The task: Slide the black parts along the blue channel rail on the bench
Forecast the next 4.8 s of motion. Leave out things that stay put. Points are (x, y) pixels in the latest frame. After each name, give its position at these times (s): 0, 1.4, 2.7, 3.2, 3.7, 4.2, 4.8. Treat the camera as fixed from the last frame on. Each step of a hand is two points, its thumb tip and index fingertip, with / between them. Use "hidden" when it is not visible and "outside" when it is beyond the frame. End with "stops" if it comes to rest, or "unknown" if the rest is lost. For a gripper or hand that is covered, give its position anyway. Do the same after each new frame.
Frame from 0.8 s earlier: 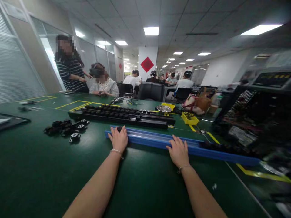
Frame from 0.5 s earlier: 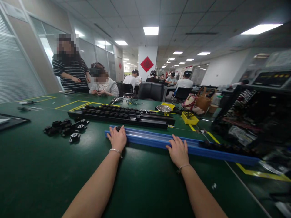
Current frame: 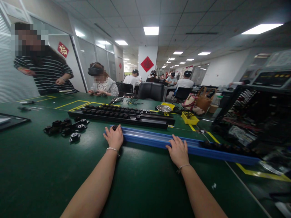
small black plastic part with metal face: (115, 128) (110, 127) (107, 127) (93, 125) (78, 131) (79, 135) (79, 135)
left hand: (120, 129)/(120, 126) (114, 127)/(115, 125) (111, 127)/(112, 125) (98, 126)/(96, 125) (84, 130)/(85, 133) (119, 129)/(118, 122) (141, 136)/(142, 131)

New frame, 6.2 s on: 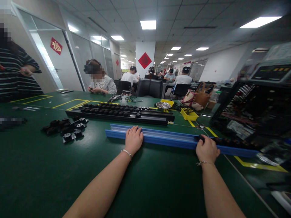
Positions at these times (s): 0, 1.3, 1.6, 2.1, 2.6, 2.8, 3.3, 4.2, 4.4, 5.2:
small black plastic part with metal face: (202, 139) (195, 138) (194, 137) (190, 137) (189, 137) (188, 137) (183, 136) (181, 136) (180, 136) (176, 135)
right hand: (201, 140)/(200, 136) (196, 139)/(194, 135) (195, 139)/(194, 135) (193, 138)/(192, 134) (191, 138)/(189, 134) (191, 138)/(188, 133) (186, 138)/(184, 133) (183, 138)/(181, 132) (182, 138)/(180, 133) (179, 138)/(178, 132)

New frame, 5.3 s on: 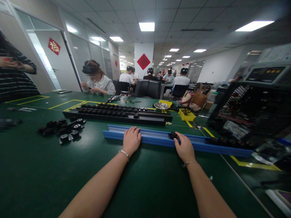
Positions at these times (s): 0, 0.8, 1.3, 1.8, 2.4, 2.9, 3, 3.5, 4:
small black plastic part with metal face: (173, 136) (172, 135) (171, 135) (168, 135) (167, 135) (165, 135) stops
right hand: (175, 138)/(175, 133) (175, 138)/(175, 135) (174, 139)/(174, 134) (173, 139)/(172, 135) (172, 140)/(169, 139) (170, 141)/(167, 139) (170, 142)/(167, 139) stops

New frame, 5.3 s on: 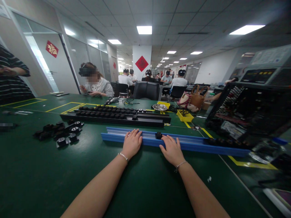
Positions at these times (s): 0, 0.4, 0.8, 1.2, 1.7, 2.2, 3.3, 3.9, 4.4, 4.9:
small black plastic part with metal face: (159, 136) (159, 135) (157, 135) (156, 135) (154, 135) (151, 134) (149, 134) (146, 134) (145, 134) (143, 134)
left hand: (141, 137)/(142, 132) (142, 137)/(143, 133) (145, 139)/(146, 134) (146, 142)/(147, 133) (151, 145)/(154, 134) (153, 149)/(155, 135) (152, 147)/(153, 136) (151, 144)/(151, 136) (152, 143)/(150, 135) (150, 142)/(148, 133)

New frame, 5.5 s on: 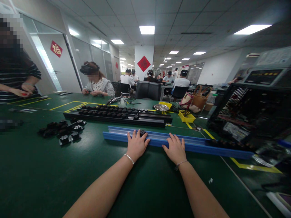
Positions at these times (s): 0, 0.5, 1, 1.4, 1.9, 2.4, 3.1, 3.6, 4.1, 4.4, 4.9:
small black plastic part with metal face: (143, 133) (141, 133) (140, 133) (138, 132) (137, 132) (136, 132) (133, 131) (131, 131) stops
left hand: (150, 140)/(147, 134) (149, 140)/(146, 133) (147, 139)/(145, 132) (146, 138)/(144, 132) (144, 137)/(141, 131) (145, 138)/(140, 130) (143, 137)/(138, 130) (141, 136)/(136, 129) (140, 136)/(136, 130) stops

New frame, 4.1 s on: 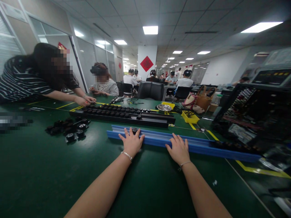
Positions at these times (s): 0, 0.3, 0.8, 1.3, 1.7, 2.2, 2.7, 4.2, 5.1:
small black plastic part with metal face: (135, 130) (135, 130) (134, 130) (131, 130) (126, 129) (124, 129) (122, 128) (117, 128) (113, 127)
left hand: (144, 136)/(139, 129) (143, 136)/(139, 129) (142, 135)/(138, 129) (140, 134)/(136, 129) (135, 132)/(130, 127) (133, 131)/(127, 127) (130, 130)/(125, 127) (125, 128)/(121, 126) (120, 127)/(118, 125)

